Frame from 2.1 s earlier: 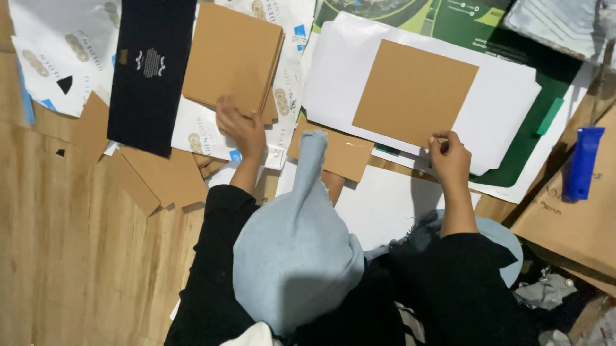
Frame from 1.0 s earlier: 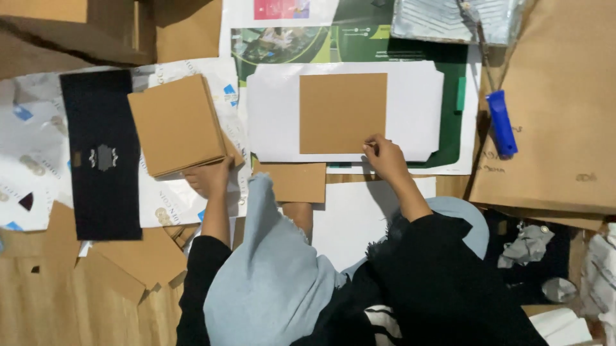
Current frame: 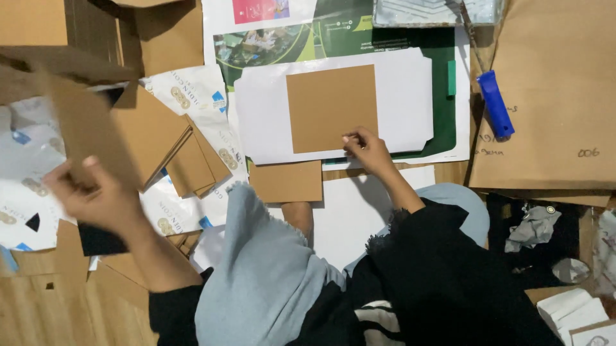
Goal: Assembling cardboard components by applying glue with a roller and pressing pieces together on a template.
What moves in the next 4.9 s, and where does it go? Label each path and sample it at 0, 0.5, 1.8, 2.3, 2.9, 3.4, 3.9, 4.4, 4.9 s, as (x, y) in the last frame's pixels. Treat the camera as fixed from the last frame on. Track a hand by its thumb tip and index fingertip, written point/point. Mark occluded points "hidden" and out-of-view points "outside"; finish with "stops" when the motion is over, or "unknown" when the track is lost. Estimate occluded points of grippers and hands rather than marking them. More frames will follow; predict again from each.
narrow brown cardboard panel: (96, 135) (351, 143) (362, 116) (426, 93) (404, 92) (404, 92) (401, 97) stops
narrow brown cardboard panel: (91, 132) (342, 139) (342, 109) (325, 109) stops
left hand: (100, 163)/(89, 165) (331, 195)/(330, 173) (340, 120)/(315, 108) (325, 114)/(310, 92) (371, 123)/(379, 91) (375, 117)/(379, 90) (376, 116)/(379, 90) (377, 116)/(380, 89) (378, 121)/(380, 89)
right hand: (346, 140)/(344, 137) (370, 136)/(337, 125) (379, 96)/(373, 103) (438, 83)/(458, 65) (409, 90)/(429, 60) (409, 90)/(429, 61) (408, 97)/(430, 69) (408, 101)/(425, 80) (407, 101)/(425, 80)

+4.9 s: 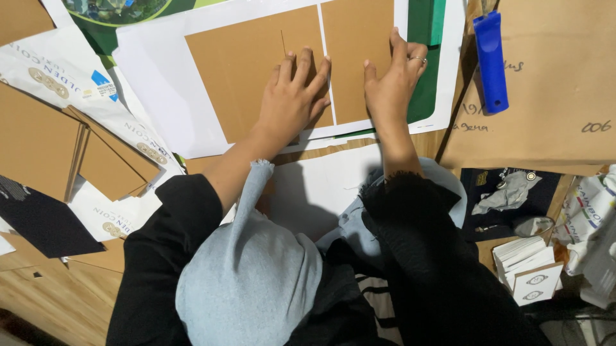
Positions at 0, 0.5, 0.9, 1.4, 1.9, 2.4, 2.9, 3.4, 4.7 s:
narrow brown cardboard panel: (253, 91) (253, 91) (253, 91) (256, 90) (236, 107) (191, 104) (178, 113) (177, 101) (183, 97)
left hand: (328, 101)/(325, 60) (337, 124)/(327, 60) (332, 120)/(322, 62) (305, 111)/(250, 66) (252, 124)/(204, 80) (152, 146)/(155, 130) (152, 131)/(140, 123) (150, 121)/(140, 110) (152, 117)/(143, 109)
right hand: (370, 63)/(394, 31) (370, 63)/(394, 31) (369, 64)/(396, 31) (358, 75)/(369, 53) (264, 115)/(266, 107) (231, 127)/(231, 109) (206, 129)/(213, 112) (202, 119)/(206, 101) (207, 117)/(204, 98)

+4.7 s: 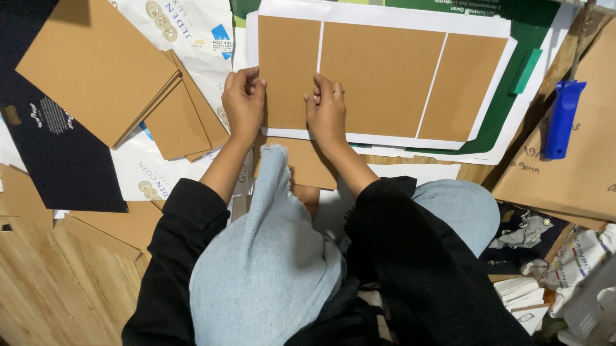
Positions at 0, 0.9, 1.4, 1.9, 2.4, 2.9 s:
left hand: (260, 82)/(257, 71) (261, 89)/(267, 68) (294, 123)/(304, 86) (299, 106)/(310, 72) (310, 106)/(332, 68) (279, 106)/(241, 87)
right hand: (310, 97)/(316, 79) (337, 111)/(347, 87) (322, 125)/(339, 89) (331, 123)/(343, 84) (347, 115)/(360, 78) (460, 131)/(483, 125)

